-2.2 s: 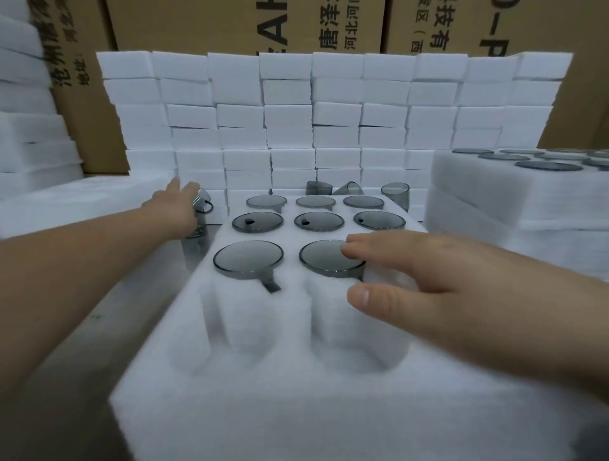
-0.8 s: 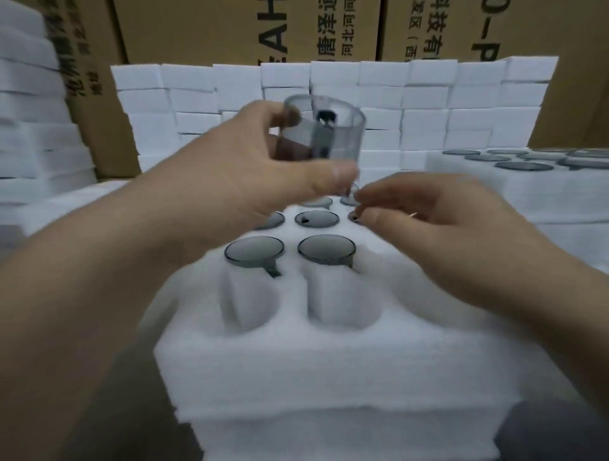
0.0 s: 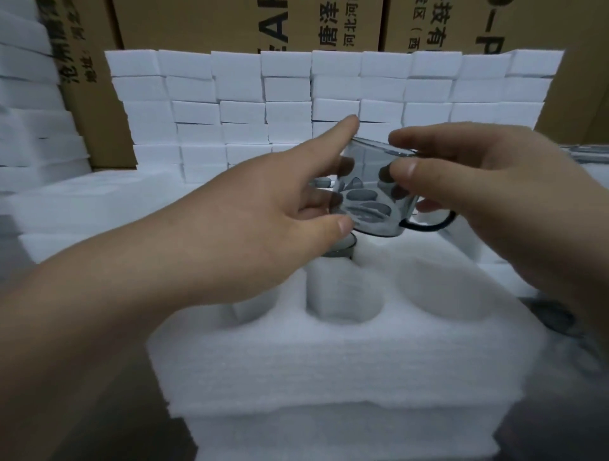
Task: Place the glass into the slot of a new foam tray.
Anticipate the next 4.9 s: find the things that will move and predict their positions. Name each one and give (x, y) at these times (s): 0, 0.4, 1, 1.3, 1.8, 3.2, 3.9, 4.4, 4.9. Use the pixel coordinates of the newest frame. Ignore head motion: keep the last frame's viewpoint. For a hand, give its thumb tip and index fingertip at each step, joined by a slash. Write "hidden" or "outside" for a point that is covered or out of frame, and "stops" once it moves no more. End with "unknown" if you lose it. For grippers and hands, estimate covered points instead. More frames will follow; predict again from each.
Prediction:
smoky glass mug: (377, 187) (389, 191) (401, 186) (399, 202) (403, 219) (384, 237) (371, 241) stops
left hand: (358, 232)/(386, 99) (373, 238)/(412, 111) (383, 253)/(409, 152) (386, 270)/(377, 206) (381, 283)/(376, 219) (377, 277)/(368, 220) (364, 282)/(374, 210) (224, 210)/(233, 195) (224, 201)/(220, 203)
right hand: (399, 166)/(371, 124) (386, 174)/(375, 137) (406, 158)/(395, 132) (398, 190)/(393, 150) (415, 220)/(389, 182) (390, 252)/(345, 224) (371, 271)/(340, 237) unknown

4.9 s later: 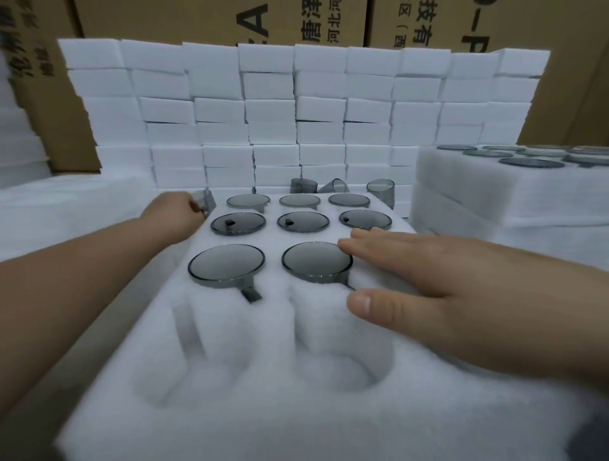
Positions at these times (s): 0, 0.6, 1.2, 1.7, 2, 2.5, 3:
smoky glass mug: (204, 202) (319, 146) (326, 200) (316, 229) (223, 244) (267, 254) (275, 254)
left hand: (201, 208)/(197, 210) (367, 155)/(310, 144) (319, 199)/(348, 144) (354, 184)/(365, 134) (267, 240)/(315, 182) (355, 129)/(294, 158) unknown
right hand: (334, 311)/(303, 237) (400, 194)/(358, 85) (358, 221)/(320, 220) (360, 236)/(312, 211) (350, 362)/(296, 208) (335, 349)/(281, 184) (330, 265)/(303, 203)

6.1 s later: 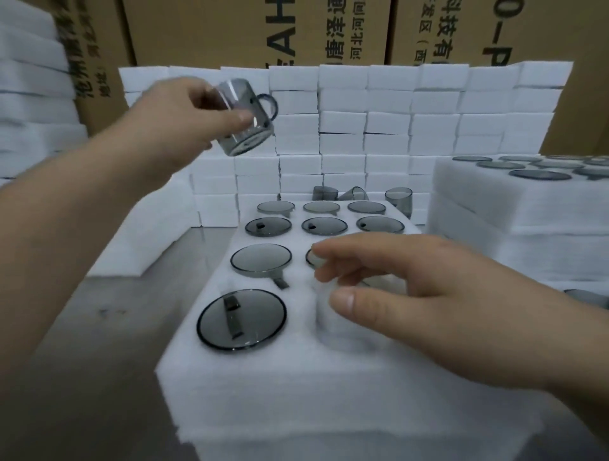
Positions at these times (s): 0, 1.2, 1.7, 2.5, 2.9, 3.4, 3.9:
dark smoky glass mug: (242, 117) (324, 228) (361, 247) (367, 279) (364, 288) (348, 296) (350, 298)
left hand: (254, 110)/(244, 112) (359, 206)/(333, 180) (329, 221)/(361, 219) (310, 223)/(345, 205) (347, 241)/(355, 239) (366, 332)/(383, 261) (385, 384)/(398, 288)
right hand: (312, 314)/(281, 264) (371, 236)/(317, 219) (403, 265)/(340, 195) (373, 301)/(357, 243) (359, 327)/(339, 247) (331, 378)/(353, 304) (319, 317)/(296, 302)

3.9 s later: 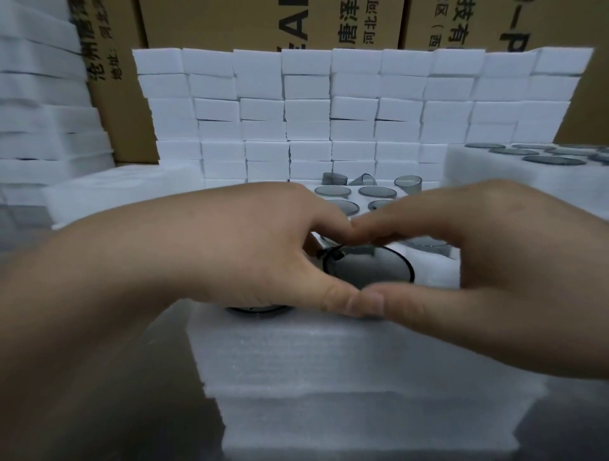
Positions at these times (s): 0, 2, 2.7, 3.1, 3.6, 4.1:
dark smoky glass mug: (367, 268) (366, 286) stops
smoky glass mug: hidden (259, 178) (351, 144) (459, 173) (479, 267) (467, 265)
left hand: (406, 335)/(413, 259) (256, 176)/(253, 172) (378, 135)/(350, 144) (449, 188)/(462, 144) (477, 387)/(420, 222) (413, 347)/(410, 236)
right hand: (339, 282)/(313, 273) (322, 291)/(311, 282) (406, 169)/(403, 44) (442, 231)/(409, 121) (466, 288)/(397, 217) (470, 305)/(409, 233)

